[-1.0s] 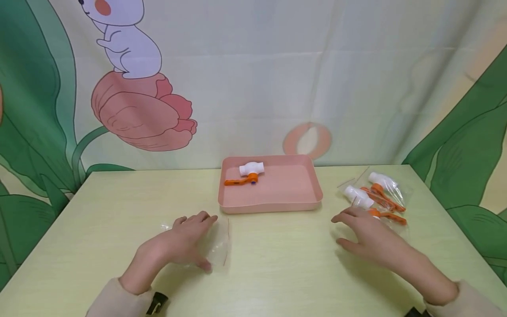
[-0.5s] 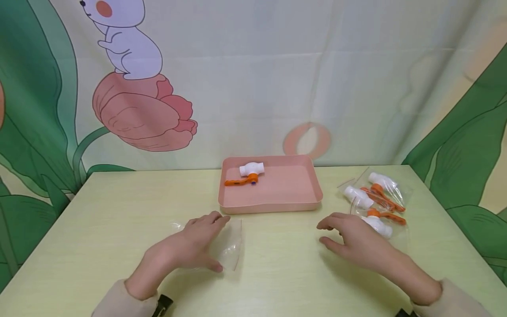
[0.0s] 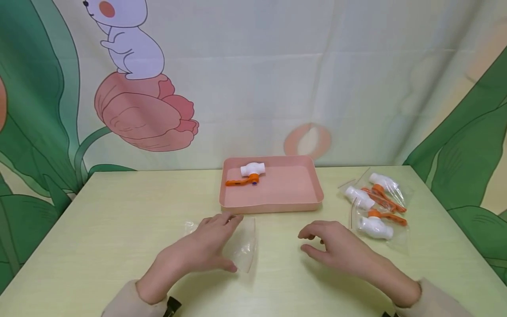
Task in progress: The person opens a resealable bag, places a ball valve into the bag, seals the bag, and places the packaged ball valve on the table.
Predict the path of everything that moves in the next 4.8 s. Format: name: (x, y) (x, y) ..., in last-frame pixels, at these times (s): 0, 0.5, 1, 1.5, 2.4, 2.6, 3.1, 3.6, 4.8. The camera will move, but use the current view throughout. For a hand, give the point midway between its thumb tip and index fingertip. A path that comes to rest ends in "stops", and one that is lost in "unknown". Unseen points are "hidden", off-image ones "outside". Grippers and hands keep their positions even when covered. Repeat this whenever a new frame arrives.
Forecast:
clear resealable bag with red zip line: (226, 244) (235, 245) (244, 244) (249, 243) (255, 241) (255, 240) (254, 239) (254, 238) (253, 231)
left hand: (236, 231) (245, 233) (254, 231) (258, 230) (261, 228) (258, 228) (254, 226) stops
right hand: (290, 234) (274, 234) (269, 232) (267, 228) (264, 231) (266, 230) (266, 228) (275, 221) (266, 223)

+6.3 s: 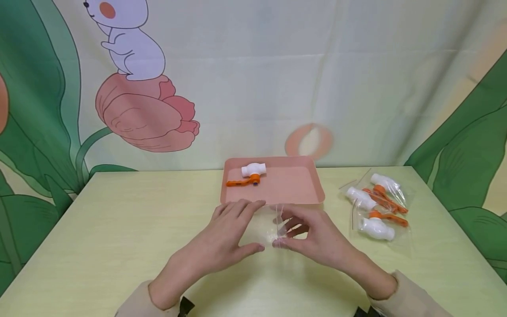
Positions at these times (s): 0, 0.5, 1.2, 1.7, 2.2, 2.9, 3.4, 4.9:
clear resealable bag with red zip line: (251, 228) (253, 228) (253, 231) (253, 235) stops
white ball valve with orange handle: (253, 174) (253, 174) (253, 174) (253, 174) (253, 174) (254, 175) (253, 175) (263, 178)
right hand: (265, 220) (273, 212) (269, 192) (262, 186) (262, 172) (257, 174) (256, 177) (266, 170)

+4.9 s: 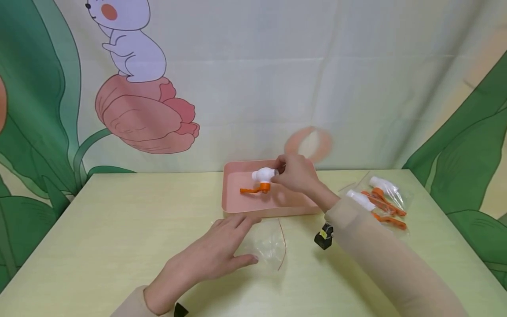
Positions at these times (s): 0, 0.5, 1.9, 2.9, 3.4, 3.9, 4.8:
clear resealable bag with red zip line: (253, 242) (252, 241) (232, 229) (238, 224) (246, 225) (248, 228) (254, 232)
white ball valve with orange handle: (263, 180) (268, 184) (292, 190) (282, 211) (274, 217) (268, 219) (261, 225)
left hand: (255, 229) (254, 227) (233, 216) (239, 213) (247, 215) (251, 217) (257, 221)
right hand: (265, 173) (269, 176) (293, 181) (284, 198) (277, 204) (271, 206) (264, 210)

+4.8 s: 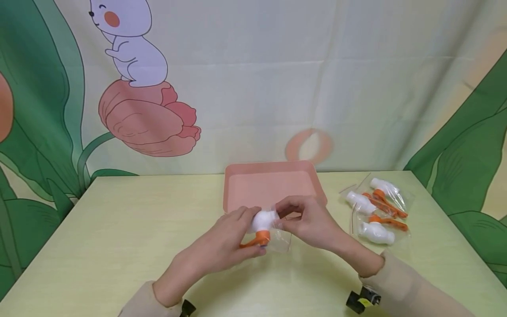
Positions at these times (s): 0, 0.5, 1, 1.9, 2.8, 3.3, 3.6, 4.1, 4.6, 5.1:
clear resealable bag with red zip line: (255, 234) (256, 240) (256, 242) (252, 233) (249, 231) (253, 234) (255, 238) (262, 239) (267, 238) (268, 231)
white ball valve with orange handle: (262, 227) (262, 231) (261, 233) (255, 223) (251, 219) (253, 222) (254, 226) (259, 230) (263, 232) (263, 228)
left hand: (258, 223) (260, 224) (260, 226) (252, 218) (249, 212) (252, 214) (254, 214) (256, 211) (246, 199) (241, 198)
right hand: (265, 212) (265, 214) (262, 214) (269, 209) (266, 220) (263, 216) (263, 212) (265, 207) (268, 204) (271, 201)

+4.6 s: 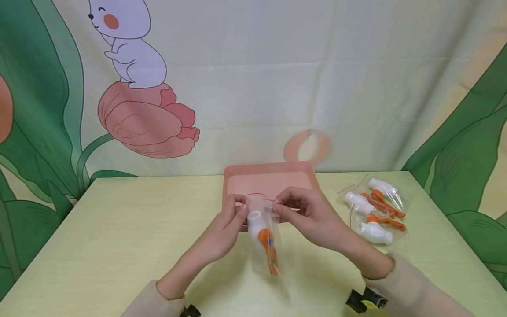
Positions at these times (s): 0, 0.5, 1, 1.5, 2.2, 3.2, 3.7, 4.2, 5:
clear resealable bag with red zip line: (265, 239) (267, 232) (266, 232) (265, 229) (272, 232) (276, 231) stops
white ball valve with orange handle: (261, 232) (262, 228) (261, 230) (260, 229) (267, 231) (271, 233) (273, 232) stops
left hand: (244, 200) (240, 198) (240, 197) (241, 198) (246, 208) (248, 214) (248, 212) (253, 216) (254, 215)
right hand: (266, 205) (269, 202) (275, 199) (279, 195) (284, 202) (278, 209) stops

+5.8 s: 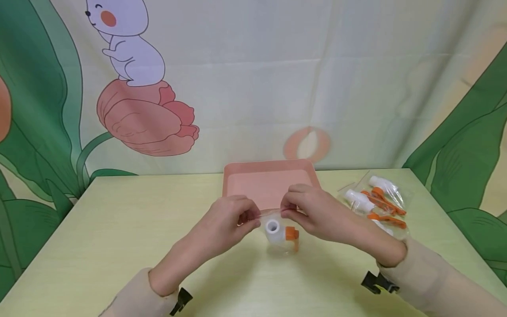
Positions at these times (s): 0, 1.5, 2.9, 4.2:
left hand: (254, 216) (262, 216) (266, 213) (265, 213)

